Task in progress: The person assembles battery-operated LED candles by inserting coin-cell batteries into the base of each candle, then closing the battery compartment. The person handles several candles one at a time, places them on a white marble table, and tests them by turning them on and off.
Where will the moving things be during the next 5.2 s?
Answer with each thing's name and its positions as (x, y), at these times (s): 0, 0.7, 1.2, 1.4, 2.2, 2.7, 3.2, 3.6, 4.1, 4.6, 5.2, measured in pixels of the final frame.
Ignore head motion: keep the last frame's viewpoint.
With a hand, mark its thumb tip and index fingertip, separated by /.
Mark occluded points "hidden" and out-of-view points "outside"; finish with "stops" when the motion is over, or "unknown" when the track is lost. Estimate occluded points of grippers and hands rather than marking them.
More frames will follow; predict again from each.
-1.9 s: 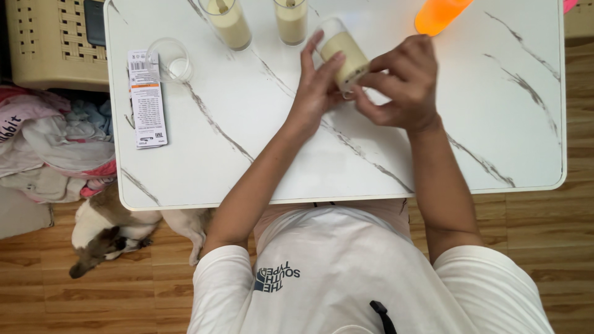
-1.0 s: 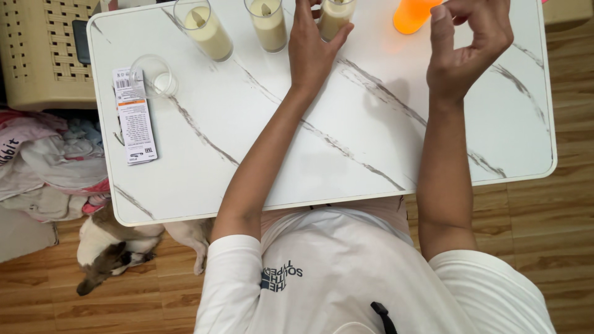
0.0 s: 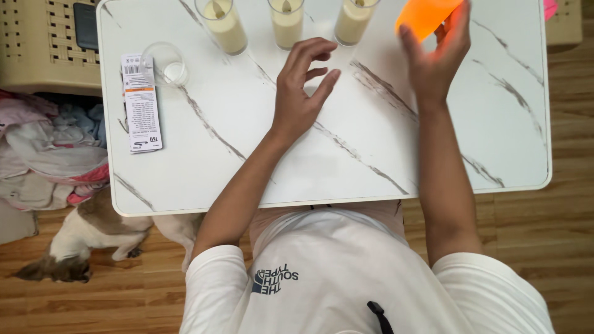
cream LED candle in clear glass: (225, 26) (225, 26) (225, 26) (225, 26) (225, 26) (225, 26) (225, 26) (225, 26) (225, 26) (221, 27) (291, 56)
yellow LED pillar candle: (427, 13) (317, 66) (318, 65) (312, 55) (422, 10) (421, 11) (410, 18) stops
clear plastic cup: (165, 65) (165, 65) (165, 65) (165, 65) (165, 65) (169, 55) (229, 67) (319, 86) (316, 91) stops
left hand: (339, 73)/(334, 46) (298, 52)/(321, 42) (304, 51)/(317, 41) (333, 71)/(296, 20) (246, 32)/(222, 8) (199, 68)/(141, 29) (252, 78)/(224, 33) (328, 109)/(330, 46) (254, 39)/(210, 19) (244, 25)/(185, 4) (275, 51)/(281, 26)
right hand: (397, 31)/outside (338, 86)/(338, 56) (343, 81)/(341, 56) (338, 88)/(338, 43) (407, 21)/outside (402, 30)/outside (386, 39)/(387, 29) (334, 76)/(333, 66) (341, 66)/(342, 55) (347, 58)/(348, 50) (320, 79)/(329, 68)

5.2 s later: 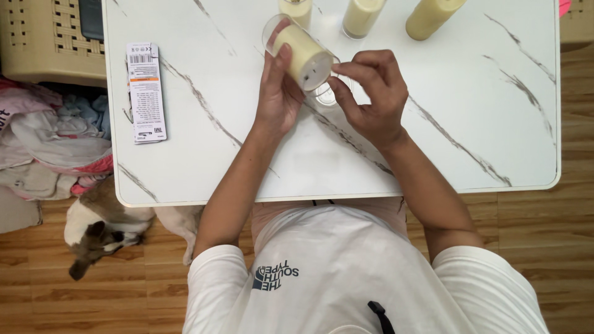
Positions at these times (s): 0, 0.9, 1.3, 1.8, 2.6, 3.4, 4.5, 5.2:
cream LED candle in clear glass: (299, 53) (303, 56) (297, 56) (300, 55) (305, 60) stops
small white battery cover: (317, 69) (319, 75) (368, 82) (367, 83) (367, 83) (367, 83) hidden hidden
silver coin-cell batteries: hidden hidden (303, 64) (315, 64) hidden (333, 104) stops
left hand: (284, 48)/(288, 20) (286, 47)/(291, 30) (269, 41)/(302, 37) (283, 45)/(283, 27) (299, 56)/(282, 40) (310, 59)/(274, 30) (283, 43)/(310, 45) (287, 45)/(308, 41)
right hand: (329, 78)/(339, 67) (330, 77)/(335, 76) (372, 77)/(374, 71) (336, 72)/(342, 67) (332, 68)/(335, 58) (370, 60)/(369, 50) (344, 74)/(354, 63) (329, 72)/(329, 61)

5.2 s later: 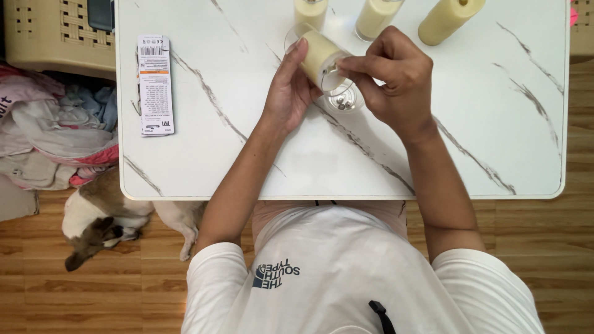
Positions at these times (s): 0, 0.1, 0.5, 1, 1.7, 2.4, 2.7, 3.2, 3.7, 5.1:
cream LED candle in clear glass: (321, 59) (322, 60) (307, 52) (244, 13) (249, 18) stops
cream LED candle in clear glass: (310, 15) (310, 15) (310, 15) (310, 15) (310, 15) (314, 16) (322, 49) (329, 51) (321, 47) (330, 55)
left hand: (300, 41)/(320, 38) (301, 43)/(318, 37) (304, 50)/(271, 11) (266, 18)/outside (283, 25)/outside (326, 24)/outside (301, 35)/(313, 29) (310, 43)/(317, 30) (299, 37)/(311, 30) (331, 58)/(297, 26)
right hand: (342, 70)/(344, 60) (344, 70)/(346, 61) (344, 73)/(367, 58) (365, 66)/(376, 58) (367, 65)/(375, 58) (364, 66)/(370, 63) (354, 74)/(360, 68) (349, 68)/(354, 63) (373, 58)/(380, 57) (352, 70)/(357, 63)

